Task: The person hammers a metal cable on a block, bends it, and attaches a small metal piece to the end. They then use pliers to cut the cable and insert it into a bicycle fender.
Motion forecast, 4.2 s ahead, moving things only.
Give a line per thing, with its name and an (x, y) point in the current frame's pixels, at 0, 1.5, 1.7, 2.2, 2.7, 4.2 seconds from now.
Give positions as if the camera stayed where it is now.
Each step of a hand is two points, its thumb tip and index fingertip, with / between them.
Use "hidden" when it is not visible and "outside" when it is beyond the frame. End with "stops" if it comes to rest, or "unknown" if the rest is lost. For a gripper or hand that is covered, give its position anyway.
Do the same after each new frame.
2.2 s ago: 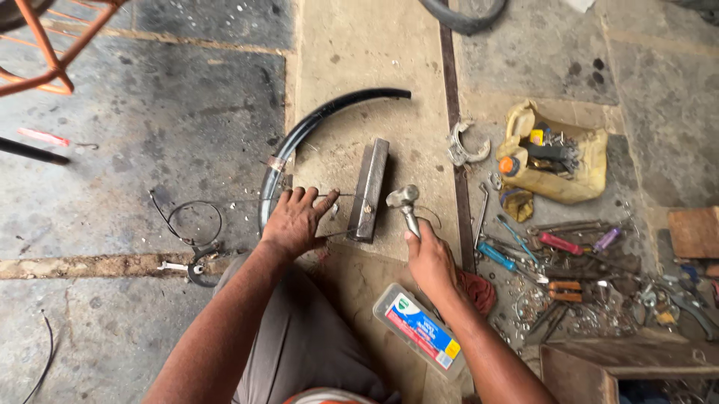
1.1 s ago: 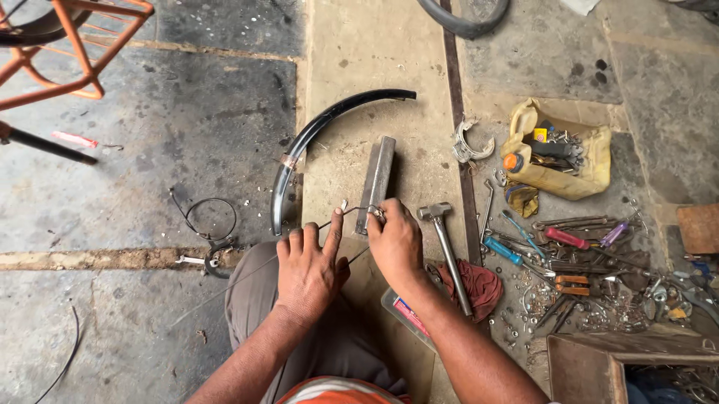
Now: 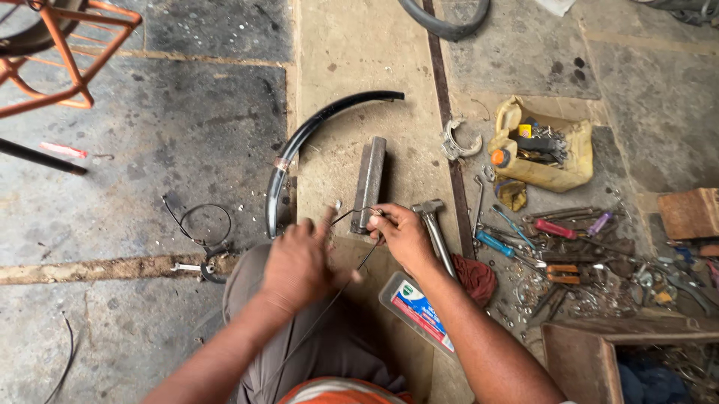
steel hammer: (438, 238) (405, 207) (416, 222) (428, 241) (432, 243) (385, 205)
thin U-shaped metal wire: (320, 241) (290, 233) (288, 225) (280, 224) (303, 226) (298, 214)
left hand: (353, 281)/(322, 210) (322, 220)/(332, 205) (324, 234)/(325, 203) (319, 227)/(319, 209) (344, 234)/(343, 202) (334, 232)/(333, 190)
right hand: (373, 218)/(368, 209) (401, 215)/(404, 204) (412, 231)/(416, 220) (423, 245)/(427, 238) (341, 221)/(336, 223) (385, 212)/(392, 195)

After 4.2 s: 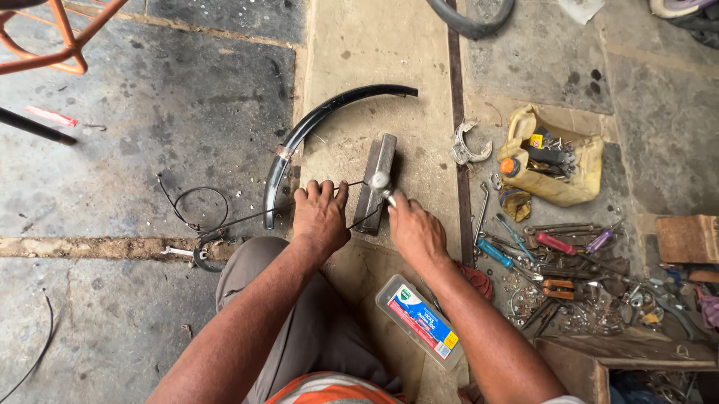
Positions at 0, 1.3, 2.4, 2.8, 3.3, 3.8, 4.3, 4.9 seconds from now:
steel hammer: (394, 204) (423, 198) (424, 242) (423, 242) (421, 241) (413, 224) (412, 214) (410, 203)
thin U-shaped metal wire: (301, 204) (311, 191) (316, 227) (325, 236) (320, 214) (301, 198) stops
small metal clip: hidden (383, 191) (390, 212) (390, 217) (382, 207) (376, 199) stops
left hand: (337, 226)/(340, 182) (338, 229)/(345, 176) (364, 249)/(352, 213) (345, 220)/(335, 240) (342, 237)/(359, 187) stops
right hand: (392, 210)/(400, 193) (414, 202)/(420, 192) (414, 237)/(423, 223) (394, 221)/(384, 208) (412, 220)/(416, 203) (408, 229)/(417, 226) (408, 217)/(411, 209) (403, 208)/(410, 197)

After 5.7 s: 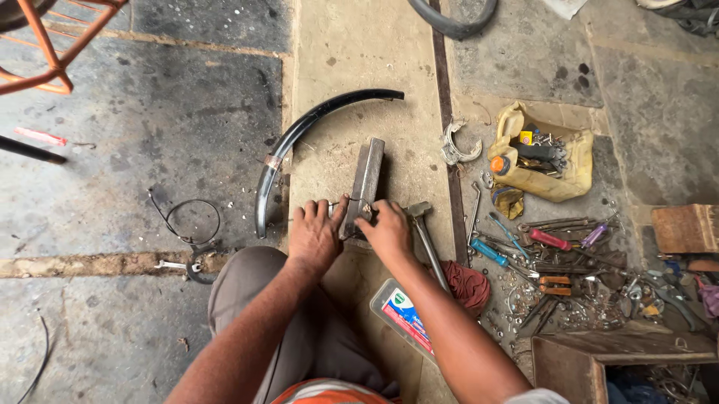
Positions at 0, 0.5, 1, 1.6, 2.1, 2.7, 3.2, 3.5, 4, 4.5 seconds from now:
steel hammer: (428, 242) (428, 242) (428, 242) (425, 237) (378, 217) (378, 224) (403, 204) (398, 206) (403, 203) (404, 208)
thin U-shaped metal wire: (306, 219) (301, 226) (306, 245) (304, 226) (294, 230) stops
left hand: (334, 242)/(343, 197) (345, 252)/(330, 203) (346, 247)/(340, 187) (356, 252)/(336, 197) (354, 246)/(335, 194) stops
right hand: (362, 222)/(378, 212) (371, 208)/(369, 205) (362, 211)/(362, 210) (419, 238)/(429, 232) (376, 219)/(383, 198) (375, 225)/(383, 208) (396, 207)/(402, 200) (392, 211)/(399, 205) (396, 208)/(402, 199) (397, 213)/(402, 207)

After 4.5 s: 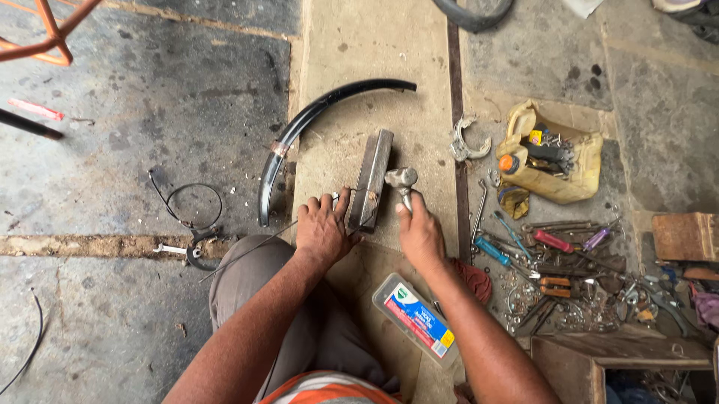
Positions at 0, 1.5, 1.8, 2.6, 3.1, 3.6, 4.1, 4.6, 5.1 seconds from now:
steel hammer: (409, 204) (430, 224) (440, 245) (436, 235) stops
thin U-shaped metal wire: (298, 222) (288, 220) (287, 224) (262, 261) (230, 328) (179, 335) (154, 345) stops
steel pliers: (434, 293) (434, 293) (434, 293) (437, 270) (439, 259) (336, 272) (290, 309) (295, 300) (297, 284)
left hand: (361, 239)/(343, 186) (349, 244)/(340, 184) (349, 256)/(345, 190) (295, 300)/(313, 229) (305, 353)/(297, 282) (247, 348)/(260, 273) (231, 343)/(247, 273) (243, 340)/(249, 278) (241, 345)/(245, 283)
right hand: (401, 208)/(406, 203) (420, 217)/(422, 217) (431, 219)/(435, 211) (414, 254)/(415, 247) (437, 247)/(437, 239) (336, 296)/(331, 287) (342, 284)/(294, 259) (340, 277)/(297, 260) (338, 270)/(321, 259)

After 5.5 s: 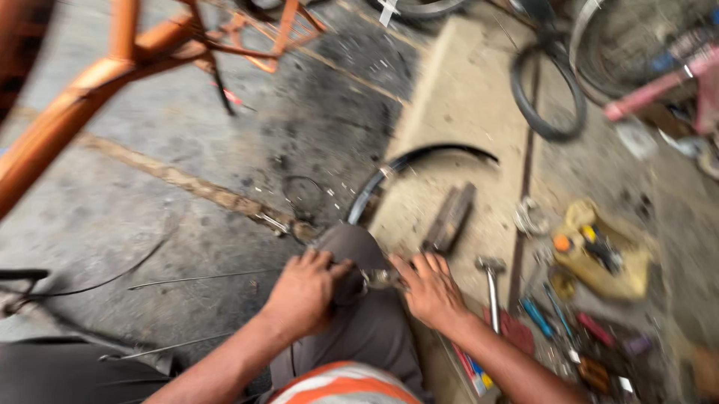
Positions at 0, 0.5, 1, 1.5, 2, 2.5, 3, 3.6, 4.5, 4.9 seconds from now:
thin U-shaped metal wire: (270, 294) (277, 282) (280, 291) (274, 296) (270, 298) (278, 277) (285, 268) (286, 250) (257, 235) (213, 256)
steel pliers: (391, 279) (413, 276) (413, 269) (420, 268) (425, 266) (421, 268) (422, 278) (409, 274) (458, 281) (458, 281)
left hand: (323, 311)/(348, 258) (340, 283)/(356, 245) (361, 288)/(369, 250) (365, 287)/(369, 249) (364, 284)/(367, 249) (360, 281)/(371, 247) (348, 289)/(376, 248) (330, 274)/(365, 241) (274, 256)/(278, 225) (173, 224)/(190, 252)
right hand: (408, 284)/(399, 257) (420, 290)/(411, 258) (435, 268)/(410, 236) (429, 267)/(424, 249) (439, 263)/(436, 255) (432, 272)/(416, 236) (428, 283)/(431, 263) (426, 286)/(425, 262) (294, 233)/(284, 210) (236, 229)/(233, 256)

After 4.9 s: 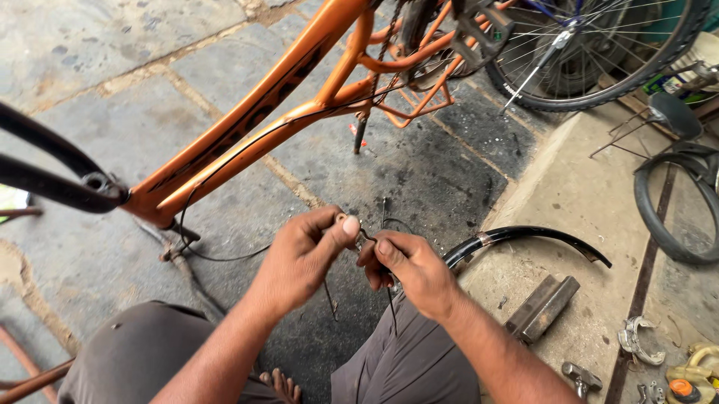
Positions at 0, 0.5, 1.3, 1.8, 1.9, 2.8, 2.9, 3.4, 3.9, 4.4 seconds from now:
thin U-shaped metal wire: (359, 258) (357, 255) (333, 209) (373, 224) (377, 231) (374, 217) (380, 225) (421, 273) (414, 277) (417, 262)
left hand: (355, 224)/(346, 249) (353, 234)/(334, 248) (293, 167)/(285, 175) (337, 205)/(330, 236) (340, 214)/(330, 244) (307, 202)/(317, 224) (303, 202)/(315, 224) (365, 273)/(384, 277) (381, 261)/(396, 265) (388, 266)/(405, 270)
right hand: (381, 243)/(363, 264) (374, 245)/(381, 278) (376, 244)/(367, 237) (401, 234)/(404, 228) (402, 241)/(406, 235) (525, 249)/(517, 239) (554, 265)/(537, 253) (494, 255)/(487, 243) (438, 257)/(437, 238) (457, 273)/(451, 250)

